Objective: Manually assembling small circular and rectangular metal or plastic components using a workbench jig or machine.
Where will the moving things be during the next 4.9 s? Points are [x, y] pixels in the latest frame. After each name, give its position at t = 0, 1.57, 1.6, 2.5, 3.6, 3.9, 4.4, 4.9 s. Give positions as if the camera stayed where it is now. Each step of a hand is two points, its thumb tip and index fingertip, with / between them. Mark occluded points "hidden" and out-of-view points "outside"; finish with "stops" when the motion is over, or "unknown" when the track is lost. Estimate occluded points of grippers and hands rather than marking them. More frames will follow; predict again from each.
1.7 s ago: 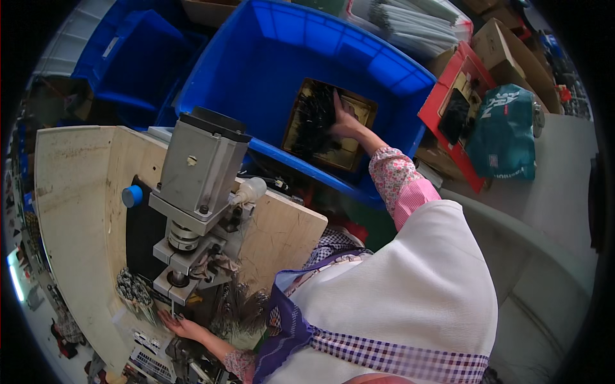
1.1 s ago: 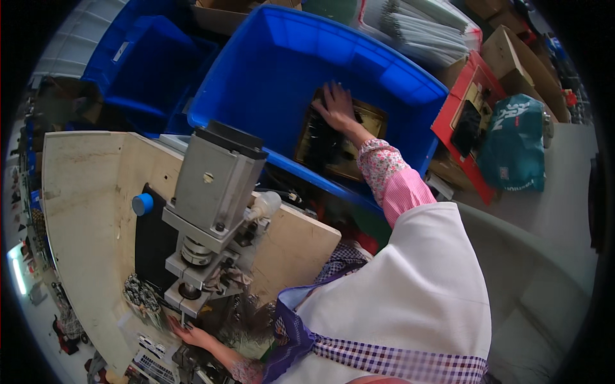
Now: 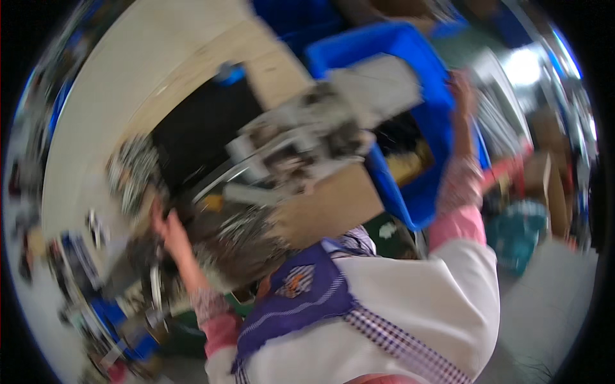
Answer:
left hand: [171, 213]/[156, 201] [161, 207]/[157, 200] [164, 205]/[162, 201] [159, 213]/[145, 198] [250, 285]/[232, 272] [234, 290]/[220, 284] [211, 329]/[205, 325] [263, 304]/[269, 301]
right hand: [455, 74]/[448, 71] [178, 41]/[182, 8] [279, 18]/outside [418, 134]/[418, 132] [294, 265]/[275, 259] [249, 216]/[229, 203] [242, 258]/[198, 245] [102, 216]/[90, 210]

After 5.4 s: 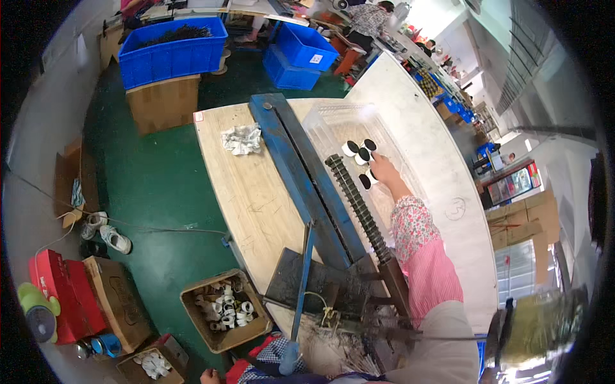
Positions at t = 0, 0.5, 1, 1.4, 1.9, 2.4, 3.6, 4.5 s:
white-wrapped black bristle bundle: [366, 180] [366, 180] [366, 180] [366, 180] [359, 178] [360, 175] outside outside
white-wrapped black bristle bundle: [373, 176] [373, 176] [373, 176] [372, 184] [366, 176] hidden outside outside
white-wrapped black bristle bundle: [374, 158] [385, 153] [376, 174] [376, 173] [369, 170] hidden hidden hidden
left hand: [211, 369]/[211, 369] [214, 363]/[210, 362] [210, 355]/[205, 354] [261, 333]/[252, 333] [205, 356]/[203, 355] [203, 354]/[205, 352] [348, 382]/[346, 363] outside/[396, 365]
right hand: [368, 162]/[372, 150] [374, 159]/[384, 151] [365, 176]/[374, 167] [358, 172]/[369, 169] [347, 179]/[362, 163] [354, 180]/[351, 167] outside outside

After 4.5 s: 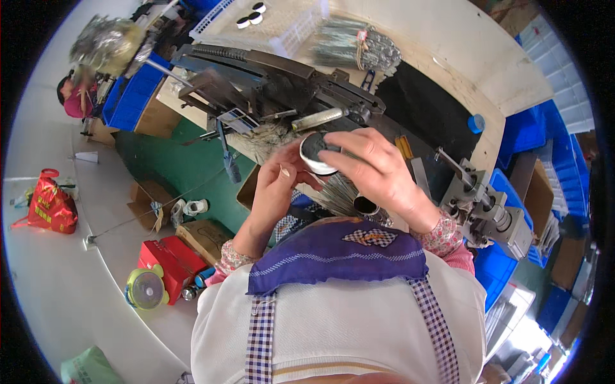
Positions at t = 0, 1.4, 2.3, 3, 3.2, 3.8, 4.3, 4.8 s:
white-wrapped black bristle bundle: [318, 155] [312, 88] [304, 100] [310, 100] [322, 128] [287, 175] [283, 181] [223, 178]
left hand: [297, 164]/[303, 131] [311, 105]/[292, 76] [304, 121]/[282, 90] [303, 119]/[288, 87] [305, 129]/[302, 110] [279, 164]/[290, 158] [291, 183]/[292, 179] [215, 185]/[223, 179]
right hand: [344, 169]/[329, 150] [316, 104]/[320, 77] [307, 117]/[310, 89] [316, 115]/[321, 81] [313, 119]/[309, 85] [283, 189]/[264, 155] [274, 194]/[263, 169] [253, 139]/[242, 122]

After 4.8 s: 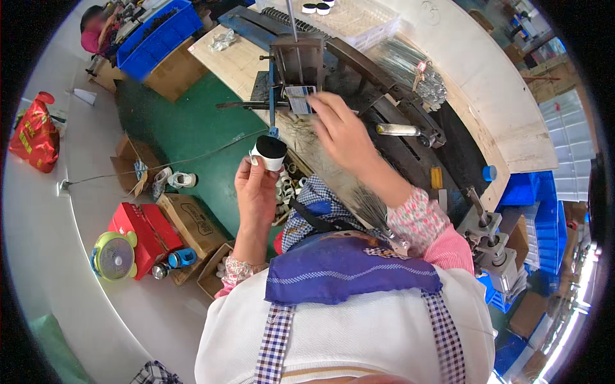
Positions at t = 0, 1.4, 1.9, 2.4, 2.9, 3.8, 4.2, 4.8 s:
white-wrapped black bristle bundle: [269, 153] [270, 113] [269, 95] [296, 83] [296, 87] [294, 92] [292, 94] [236, 187]
metal rod with taped jar weight: [293, 29] [293, 29] [286, 8] outside outside [287, 12] stops
left hand: [256, 158]/[264, 154] [257, 123]/[263, 123] [256, 105]/[261, 107] [286, 89]/[290, 93] [292, 86]/[298, 92] [291, 93]/[291, 94] [296, 95]/[293, 93] [241, 191]/[238, 189]
right hand: [317, 123]/[313, 101] [325, 40]/[326, 29] outside/[279, 5] unknown

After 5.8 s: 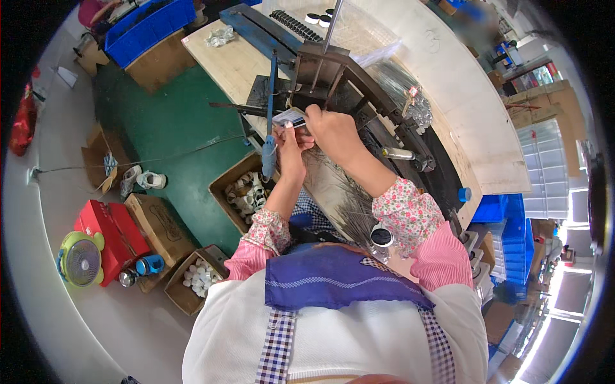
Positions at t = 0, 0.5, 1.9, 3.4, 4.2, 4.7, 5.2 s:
white-wrapped black bristle bundle: [381, 237] [381, 237] [391, 211] [379, 172] [393, 144] [374, 150] [282, 103]
metal rod with taped jar weight: [332, 24] [332, 24] [332, 24] [332, 24] [332, 24] [332, 24] outside
left hand: [288, 123]/[290, 124] [303, 120]/[308, 126] [372, 212]/[376, 190] [366, 175]/[366, 145] [373, 145]/[373, 124] [358, 152]/[357, 147] [266, 107]/[269, 110]
right hand: [307, 121]/[315, 118] [310, 138]/[318, 129] [400, 224]/[407, 207] [386, 186]/[401, 162] [395, 164]/[418, 134] [376, 172]/[386, 130] [332, 6]/[316, 4]

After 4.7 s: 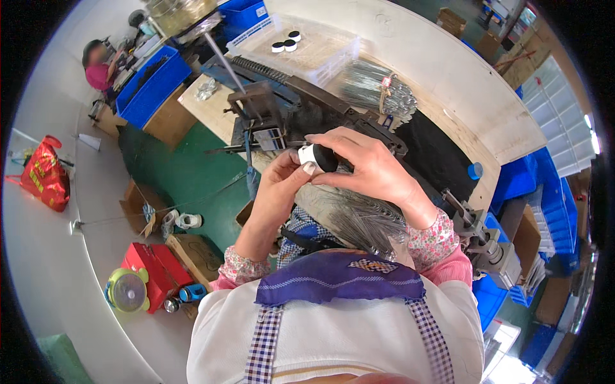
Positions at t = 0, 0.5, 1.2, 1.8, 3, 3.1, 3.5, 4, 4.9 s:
white-wrapped black bristle bundle: [317, 158] [244, 142] [259, 120] [259, 129] [254, 136] [255, 134] [251, 122] [254, 217] hidden
white-wrapped black bristle bundle: hidden [310, 172] [310, 172] [310, 172] [310, 172] [310, 172] [307, 170] [308, 173] [300, 153]
metal rod with taped jar weight: [187, 17] [195, 22] [219, 52] outside outside stops
left hand: [307, 164]/[309, 160] [232, 149]/[236, 150] [253, 126]/[255, 128] [256, 128]/[259, 131] [259, 138]/[254, 142] [261, 138]/[256, 140] [252, 135]/[246, 133] [253, 227]/[249, 224] [301, 175]/[282, 145]
right hand: [323, 178]/[315, 137] [229, 60]/[227, 60] [196, 6]/[199, 21] [215, 52]/[217, 50] [299, 217]/[291, 218] [304, 219]/[297, 217] [314, 187]/[313, 170] [306, 183]/[307, 162] [302, 168]/[301, 140]

